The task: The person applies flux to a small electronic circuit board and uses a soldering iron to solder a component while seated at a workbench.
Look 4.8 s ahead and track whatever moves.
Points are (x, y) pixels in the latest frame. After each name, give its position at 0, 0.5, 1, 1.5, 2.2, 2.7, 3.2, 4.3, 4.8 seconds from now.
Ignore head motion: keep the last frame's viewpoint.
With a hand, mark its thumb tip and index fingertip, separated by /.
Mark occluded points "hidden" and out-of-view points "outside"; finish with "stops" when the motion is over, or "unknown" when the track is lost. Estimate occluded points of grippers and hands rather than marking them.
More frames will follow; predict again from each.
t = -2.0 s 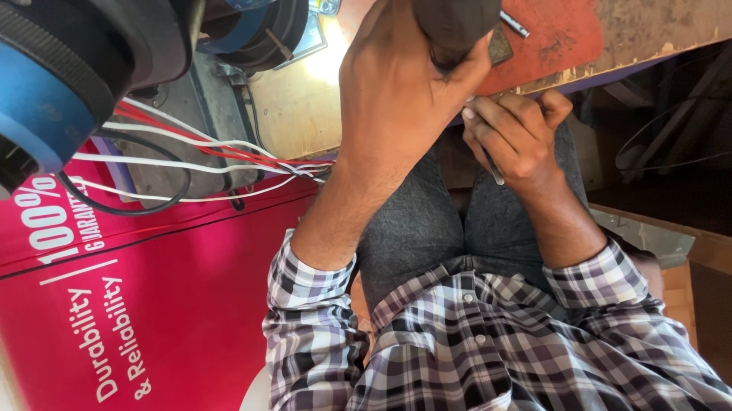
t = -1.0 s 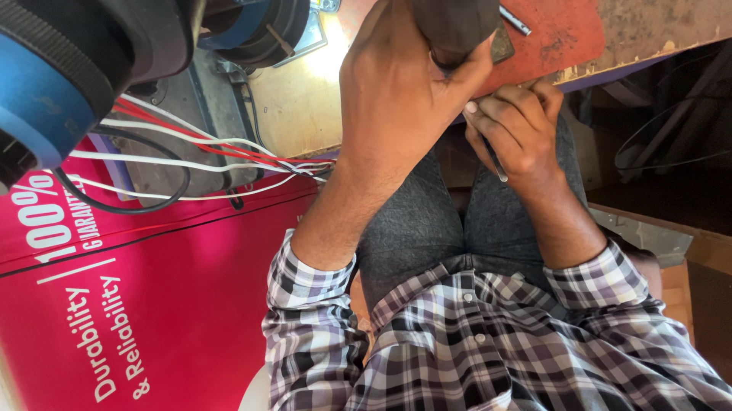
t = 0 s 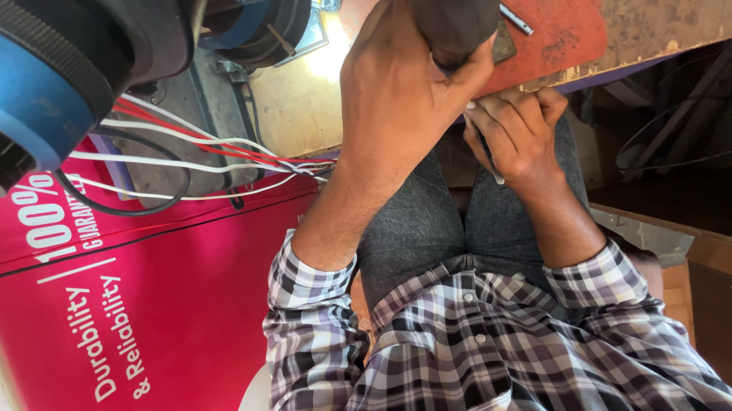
left hand: (490, 40)/(438, 13) (489, 41)/(439, 25) (489, 35)/(436, 18) (489, 40)/(440, 19) (486, 43)/(435, 25) (492, 41)/(441, 27) stops

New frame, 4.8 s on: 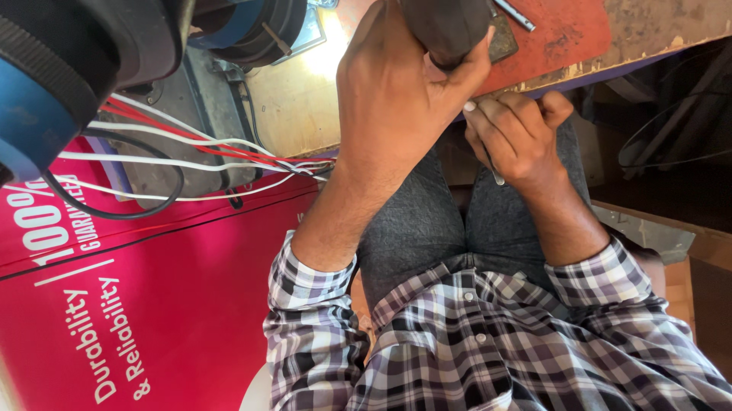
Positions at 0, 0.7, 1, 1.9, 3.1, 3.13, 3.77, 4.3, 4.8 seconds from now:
right hand: (469, 111)/(471, 104) (468, 114)/(473, 106) (468, 113)/(473, 104) (471, 114)/(472, 104) (472, 114)/(473, 112) (470, 114)/(473, 112) (468, 115)/(471, 110) (468, 114)/(474, 114) (468, 112)/(476, 119)

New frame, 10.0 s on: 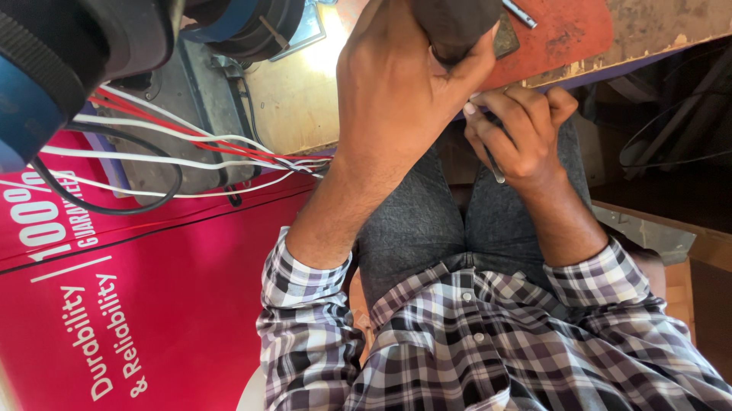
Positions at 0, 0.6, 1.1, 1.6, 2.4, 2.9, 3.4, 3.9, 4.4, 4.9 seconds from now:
black hot air gun: (455, 23) (457, 24) (458, 25) (457, 25) (468, 26) (469, 28) (470, 28) (463, 30) (451, 29) (437, 29)
left hand: (491, 30)/(435, 13) (488, 34)/(431, 14) (487, 36)/(433, 16) (489, 37)/(434, 17) (489, 40)/(440, 24) (490, 50)/(439, 24) stops
right hand: (465, 111)/(476, 116) (470, 114)/(476, 109) (471, 112)/(476, 105) (469, 111)/(475, 107) (478, 109)/(478, 106) (475, 110)/(473, 105) (468, 114)/(475, 112) (479, 112)/(482, 111) stops

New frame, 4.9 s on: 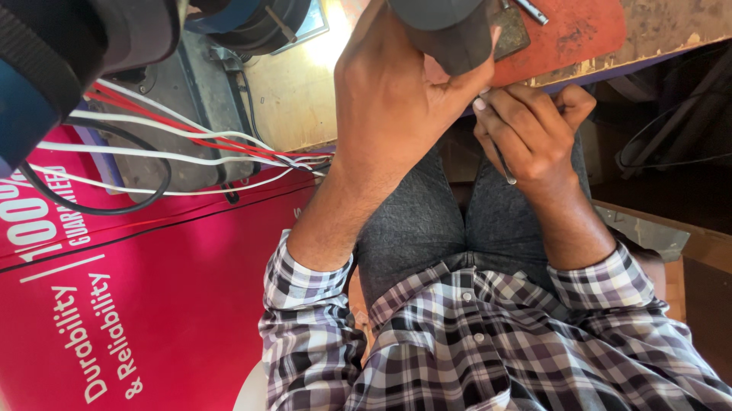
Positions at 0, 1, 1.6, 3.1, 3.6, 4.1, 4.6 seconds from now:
black hot air gun: (444, 23) (467, 27) (464, 27) (190, 250) outside hidden hidden
black tweezers: (500, 158) (500, 158) (499, 158) (665, 11) (717, 155) (713, 268) (694, 190)
left hand: (493, 47)/(444, 19) (493, 52)/(442, 23) (494, 50)/(443, 14) (207, 258)/(153, 216) outside unknown
right hand: (483, 114)/(481, 107) (479, 115)/(484, 114) (479, 115)/(480, 114) outside (701, 132)/(727, 124) (691, 249)/(710, 242) (673, 175)/(697, 171)

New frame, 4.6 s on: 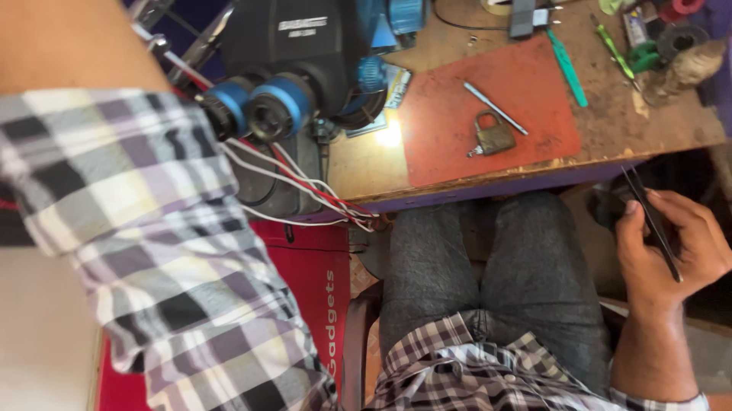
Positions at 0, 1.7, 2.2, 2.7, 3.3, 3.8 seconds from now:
old brass padlock: (494, 136) (493, 105) (418, 91) (417, 81) stops
dirty plastic needle-tip bottle: (689, 69) hidden (571, 137) (554, 134) (640, 137) (596, 143)
small circuit board: (475, 151) (475, 151) (475, 151) (475, 151) (486, 124) (471, 105)
left hand: outside (504, 125)/(496, 91) (433, 113)/(425, 96) (410, 135)/(408, 117) (486, 136)/(481, 117) (452, 98)/(453, 93)

